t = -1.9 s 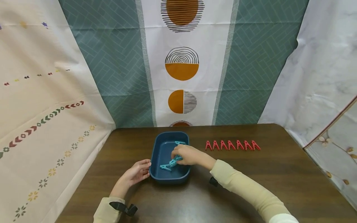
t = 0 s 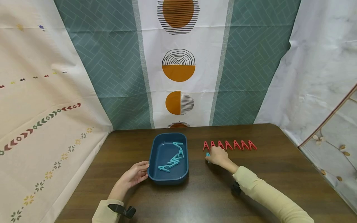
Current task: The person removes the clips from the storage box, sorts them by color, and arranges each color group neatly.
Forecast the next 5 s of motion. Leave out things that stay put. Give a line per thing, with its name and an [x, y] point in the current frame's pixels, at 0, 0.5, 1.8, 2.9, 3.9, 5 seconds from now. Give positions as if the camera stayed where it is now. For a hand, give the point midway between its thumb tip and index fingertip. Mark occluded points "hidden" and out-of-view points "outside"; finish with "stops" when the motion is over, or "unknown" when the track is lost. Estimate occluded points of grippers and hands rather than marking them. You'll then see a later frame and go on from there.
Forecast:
teal clothespin: [163, 168] [163, 168] [163, 168] [163, 168] [171, 172] [180, 150]
right hand: [207, 159] [205, 158] [198, 146] [166, 166] [171, 174] [179, 152]

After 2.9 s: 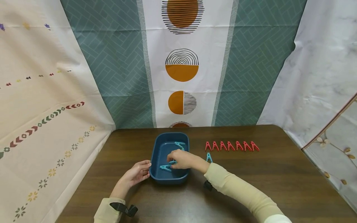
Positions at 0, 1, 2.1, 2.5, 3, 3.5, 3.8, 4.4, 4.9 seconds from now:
teal clothespin: [166, 168] [173, 172] [183, 150] [194, 146] [205, 147] [214, 149] [217, 154] [218, 157] [218, 157]
right hand: [168, 165] [173, 173] [182, 152] [191, 148] [202, 149] [212, 152] [215, 156] [216, 159] [217, 154]

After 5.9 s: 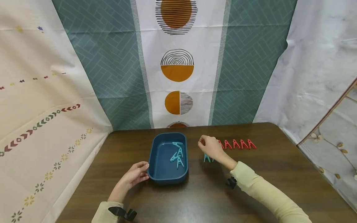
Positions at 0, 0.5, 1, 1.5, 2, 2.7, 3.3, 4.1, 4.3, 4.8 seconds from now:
teal clothespin: [180, 162] [180, 162] [180, 162] hidden hidden [170, 162] [176, 151] [203, 147] [212, 148] [224, 152]
right hand: [198, 144] [183, 147] [172, 155] [171, 158] [170, 162] [169, 164] [174, 152] [202, 149] [210, 151] [223, 154]

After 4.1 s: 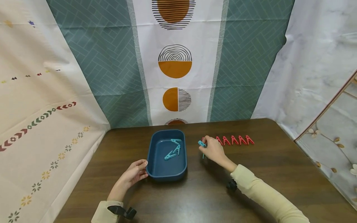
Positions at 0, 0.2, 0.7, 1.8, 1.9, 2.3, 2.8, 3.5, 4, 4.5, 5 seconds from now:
teal clothespin: [202, 144] [211, 145] [222, 149] [222, 152] stops
teal clothespin: [170, 155] [170, 155] [170, 155] [170, 155] [170, 155] [170, 155] [170, 155] [170, 156] [173, 148] [197, 143] [224, 144]
right hand: [201, 146] [209, 148] [222, 151] [217, 145] [212, 143] [191, 143] [174, 151] [171, 155] [175, 149] [198, 145] [224, 148]

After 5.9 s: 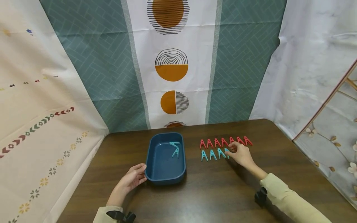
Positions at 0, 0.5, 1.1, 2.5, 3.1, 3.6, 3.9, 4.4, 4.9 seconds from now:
teal clothespin: [176, 152] [176, 152] [176, 152] hidden hidden hidden [167, 152] [169, 147] [176, 145]
right hand: [226, 151] [208, 146] [187, 147] [169, 153] [169, 155] [169, 156] [168, 156] [171, 148] [177, 148]

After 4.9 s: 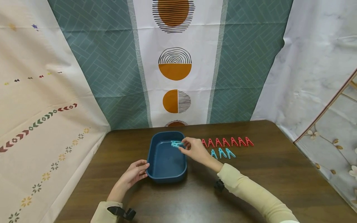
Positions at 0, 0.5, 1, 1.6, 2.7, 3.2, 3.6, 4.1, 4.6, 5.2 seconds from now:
teal clothespin: [177, 144] [181, 147] [184, 147] [189, 148] [201, 149] [210, 151] [215, 151] [229, 149] [241, 150] [239, 153]
right hand: [178, 147] [182, 148] [185, 149] [191, 150] [202, 150] [211, 152] [216, 153] [229, 151] [239, 152] [238, 158]

